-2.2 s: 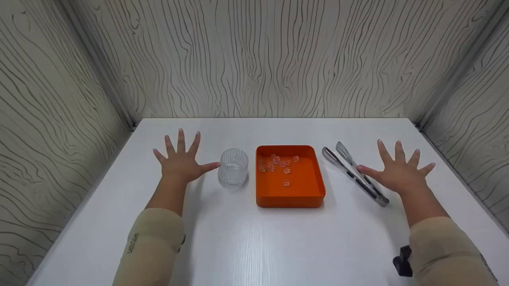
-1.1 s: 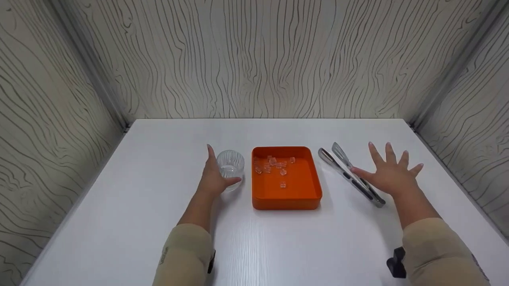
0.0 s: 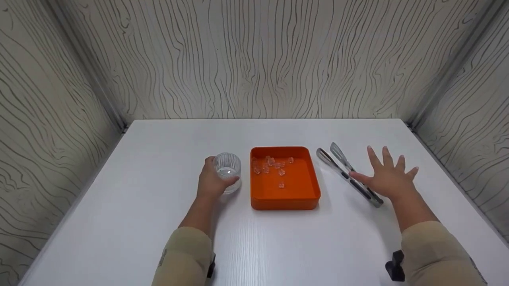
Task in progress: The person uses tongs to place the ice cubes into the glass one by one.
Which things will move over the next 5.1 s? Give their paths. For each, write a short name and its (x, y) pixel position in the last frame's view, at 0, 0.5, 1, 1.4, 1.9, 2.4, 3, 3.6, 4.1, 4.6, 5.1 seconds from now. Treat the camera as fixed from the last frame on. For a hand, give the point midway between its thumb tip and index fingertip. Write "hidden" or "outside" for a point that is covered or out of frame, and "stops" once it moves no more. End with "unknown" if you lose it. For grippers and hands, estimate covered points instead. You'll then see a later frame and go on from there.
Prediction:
ribbed clear glass: (227, 172) (229, 170) (233, 167) (252, 177) (278, 195) (292, 221) (295, 225) (291, 223) (289, 224) stops
left hand: (234, 175) (235, 175) (239, 170) (261, 179) (288, 199) (301, 224) (303, 228) (300, 227) (297, 226) stops

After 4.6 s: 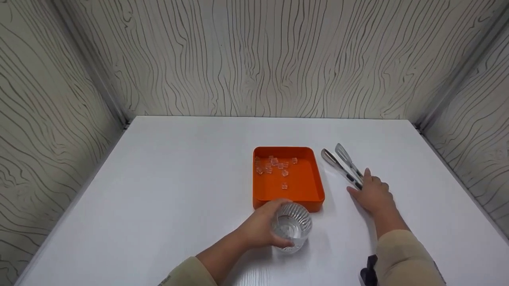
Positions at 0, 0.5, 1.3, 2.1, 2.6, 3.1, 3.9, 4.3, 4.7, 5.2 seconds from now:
metal tongs: (352, 174) (353, 175) (357, 169) (345, 159) (334, 164) (325, 176) (325, 175) (323, 177) (321, 179) (321, 180)
right hand: (362, 185) (364, 190) (370, 184) (358, 172) (348, 180) (340, 188) (336, 186) (334, 187) (332, 189) (330, 189)

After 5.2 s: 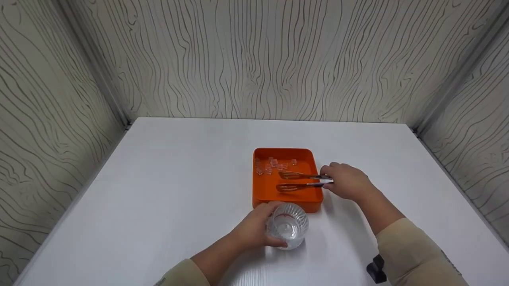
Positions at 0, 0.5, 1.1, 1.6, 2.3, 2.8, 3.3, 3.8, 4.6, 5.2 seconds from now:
metal tongs: (320, 181) (319, 180) (319, 180) (320, 179) (325, 173) (328, 169) (329, 174) (325, 188) (322, 196) (323, 198)
clear ice cube: (284, 186) (284, 186) (284, 185) (285, 183) (286, 175) (288, 172) (287, 178) (283, 197) (279, 208) hidden
right hand: (329, 190) (329, 190) (329, 190) (330, 189) (335, 183) (342, 180) (342, 183) (339, 196) (337, 204) (336, 206)

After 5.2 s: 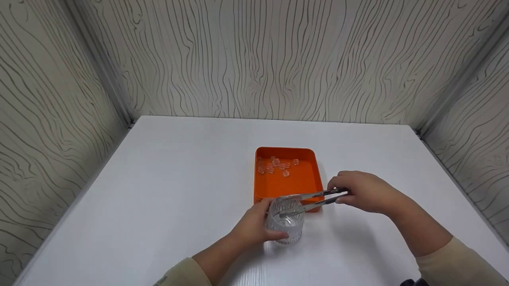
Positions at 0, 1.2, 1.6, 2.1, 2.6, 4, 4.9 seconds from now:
metal tongs: (324, 198) (328, 185) (328, 175) (324, 173) (323, 173) (319, 174) (327, 168)
right hand: (337, 206) (340, 194) (341, 186) (335, 183) (332, 184) (328, 184) (337, 178)

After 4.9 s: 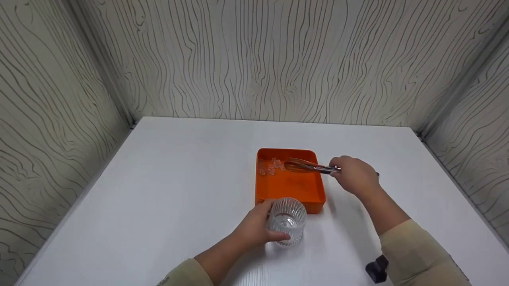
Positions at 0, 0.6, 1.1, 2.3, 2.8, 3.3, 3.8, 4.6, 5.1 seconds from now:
metal tongs: (328, 169) (332, 166) (333, 177) (329, 201) (328, 202) (327, 203) (327, 201) (328, 176) (331, 167)
clear ice cube: (289, 165) (289, 162) (287, 174) (284, 206) hidden hidden hidden hidden hidden
right hand: (338, 180) (344, 179) (345, 189) (345, 210) (342, 211) (340, 213) (340, 210) (339, 187) (341, 178)

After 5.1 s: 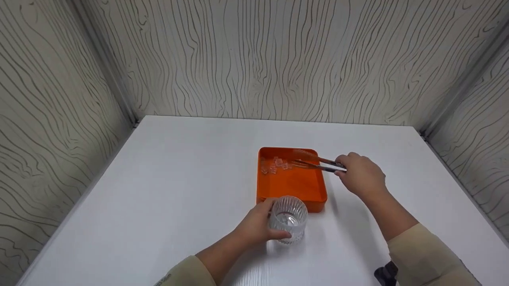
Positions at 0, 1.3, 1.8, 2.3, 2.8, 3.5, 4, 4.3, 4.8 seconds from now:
metal tongs: (332, 166) (326, 166) (325, 168) (325, 171) (326, 172) (334, 169) (332, 173) (334, 175) (336, 181)
clear ice cube: (299, 162) (299, 162) (298, 162) (294, 167) (292, 168) (295, 162) (288, 166) (287, 178) hidden
right hand: (343, 177) (337, 176) (336, 179) (335, 181) (335, 182) (343, 180) (342, 184) (345, 186) (346, 191)

